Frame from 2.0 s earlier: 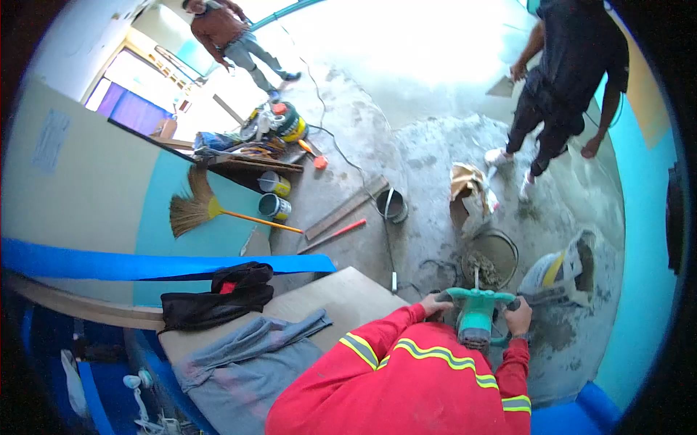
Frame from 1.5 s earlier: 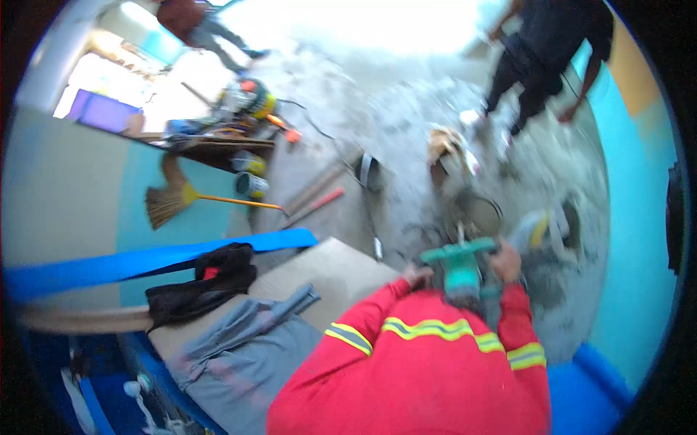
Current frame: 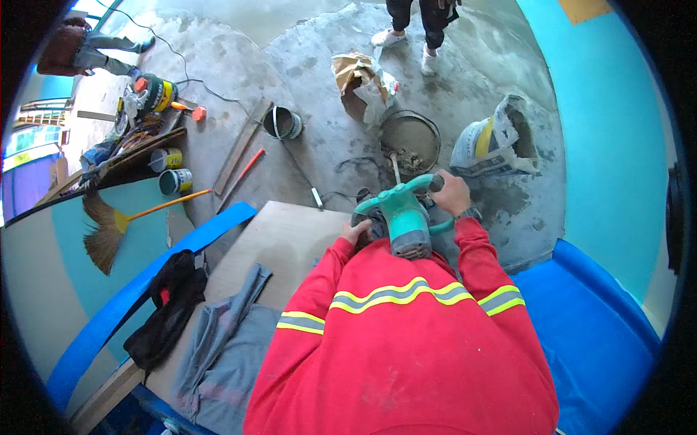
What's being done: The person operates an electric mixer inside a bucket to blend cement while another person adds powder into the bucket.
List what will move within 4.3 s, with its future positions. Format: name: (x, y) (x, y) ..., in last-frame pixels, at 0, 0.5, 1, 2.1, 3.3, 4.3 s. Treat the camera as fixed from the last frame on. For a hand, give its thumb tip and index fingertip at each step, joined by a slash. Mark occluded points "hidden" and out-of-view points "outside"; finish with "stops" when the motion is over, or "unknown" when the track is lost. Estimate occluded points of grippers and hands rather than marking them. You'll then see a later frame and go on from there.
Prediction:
green electric paddle mixer: (402, 209) (401, 202) (407, 202) (412, 204) (427, 204) (429, 207)
left hand: (369, 221)/(367, 223) (371, 216)/(370, 218) (373, 211)/(370, 213) (380, 206)/(377, 210) (397, 206)/(393, 212) (400, 210)/(396, 216)
right hand: (431, 192)/(436, 177) (434, 187)/(438, 175) (440, 186)/(444, 173) (444, 190)/(450, 181) (458, 194)/(464, 186) (458, 194)/(463, 185)

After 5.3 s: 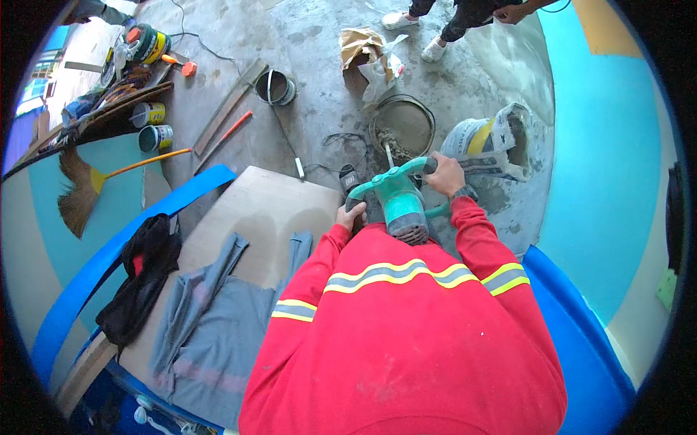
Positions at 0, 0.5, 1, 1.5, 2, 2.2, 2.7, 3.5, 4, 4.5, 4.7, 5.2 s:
green electric paddle mixer: (397, 192) (394, 190) (392, 192) (393, 192) (392, 192) (393, 194) (411, 204) (406, 214) (418, 223) (430, 225) (426, 229) (433, 224)
left hand: (363, 204)/(362, 207) (359, 204)/(359, 207) (359, 205)/(359, 209) (360, 205)/(359, 209) (360, 207)/(360, 209) (361, 209)/(361, 211) (381, 222)/(380, 224) (379, 237)/(382, 239) (392, 245)/(395, 247) (405, 248)/(408, 249) (402, 248)/(404, 250) (409, 244)/(411, 244)
right hand: (426, 174)/(430, 161) (420, 171)/(427, 159) (419, 171)/(426, 160) (419, 170)/(425, 157) (419, 170)/(423, 156) (419, 173)/(425, 158) (434, 180)/(436, 165) (427, 189)/(426, 174) (437, 198)/(434, 182) (449, 203)/(446, 187) (443, 204)/(442, 189) (450, 201)/(450, 185)

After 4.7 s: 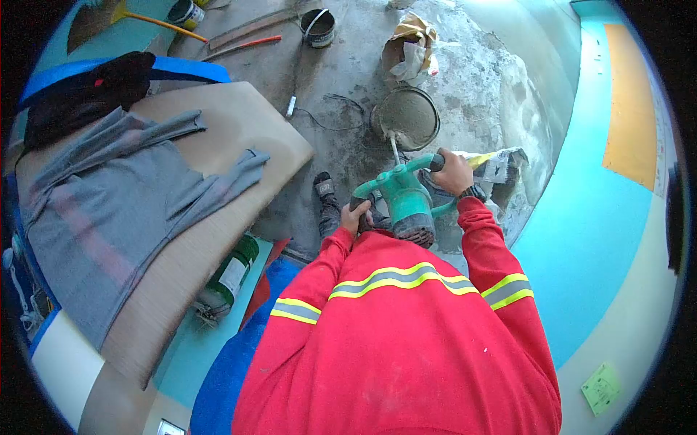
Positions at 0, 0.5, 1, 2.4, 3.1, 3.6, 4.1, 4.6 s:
green electric paddle mixer: (404, 191) (411, 194) (424, 198) (407, 147) (425, 166) (421, 145) (422, 128) (437, 136)
left hand: (367, 204)/(367, 209) (376, 204)/(375, 208) (392, 204)/(389, 207) (370, 138)/(363, 144) (403, 143)/(392, 144) (392, 118)/(381, 120) (383, 93)/(377, 110) (395, 102)/(385, 119)
right hand: (436, 170)/(439, 157) (441, 176)/(446, 162) (455, 181)/(458, 172) (445, 145)/(452, 139) (451, 177)/(457, 175) (452, 160)/(458, 157) (458, 144)/(462, 145) (476, 142)/(477, 134)

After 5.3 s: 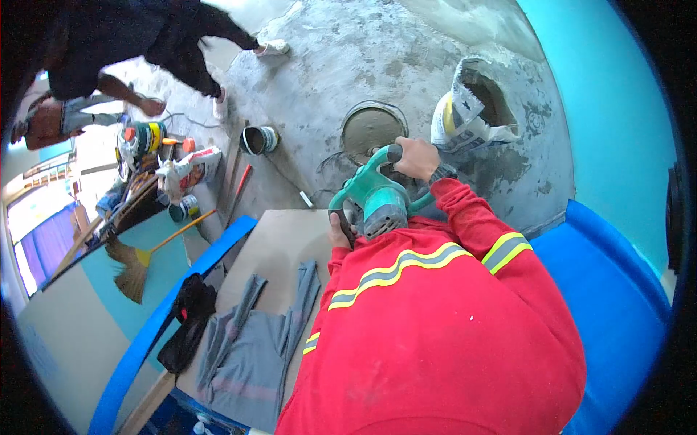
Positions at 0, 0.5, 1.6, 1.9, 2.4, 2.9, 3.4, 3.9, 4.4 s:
green electric paddle mixer: (377, 194) (373, 202) (378, 198) (376, 193) (381, 170) stops
left hand: (330, 214)/(346, 220) (330, 225)/(348, 231) (336, 224)/(351, 229) (337, 219)/(351, 224) (346, 202)/(359, 207) (348, 201)/(359, 208) (340, 206)/(362, 203) (343, 206)/(354, 196) (340, 207)/(352, 196)
right hand: (398, 162)/(401, 149) (392, 171)/(394, 158) (394, 168)/(395, 153) (393, 161)/(395, 146) (398, 136)/(398, 119) (395, 138)/(394, 123) (400, 134)/(400, 118) stops

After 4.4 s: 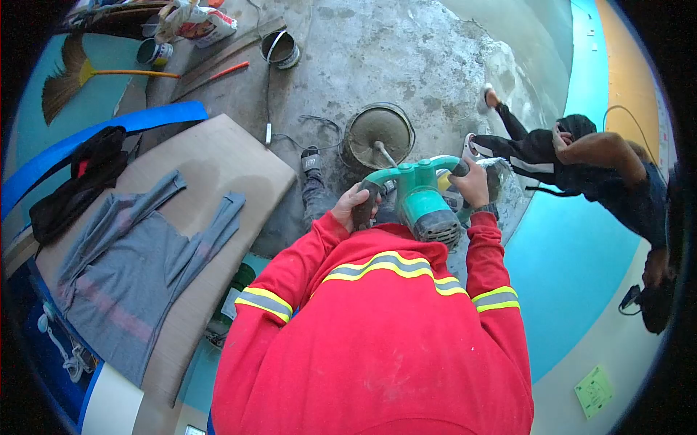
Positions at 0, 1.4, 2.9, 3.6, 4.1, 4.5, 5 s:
left hand: (365, 190)/(374, 186) (364, 190)/(375, 185) (369, 189)/(382, 198) (363, 187)/(378, 206) (362, 182)/(375, 196) (347, 177)/(369, 190) (371, 198)/(373, 195)

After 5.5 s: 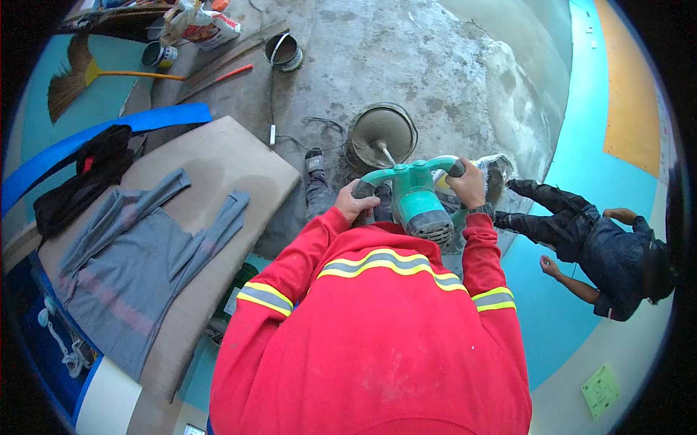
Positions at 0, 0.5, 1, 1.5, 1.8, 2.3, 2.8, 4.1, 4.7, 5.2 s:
left hand: (378, 200)/(372, 190) (380, 201)/(374, 192) (380, 198)/(373, 190) (380, 199)/(374, 191) (381, 199)/(375, 189) (371, 180)/(376, 187) (369, 178)/(376, 189) (371, 178)/(375, 187) (373, 184)/(377, 186) (374, 184)/(377, 188)

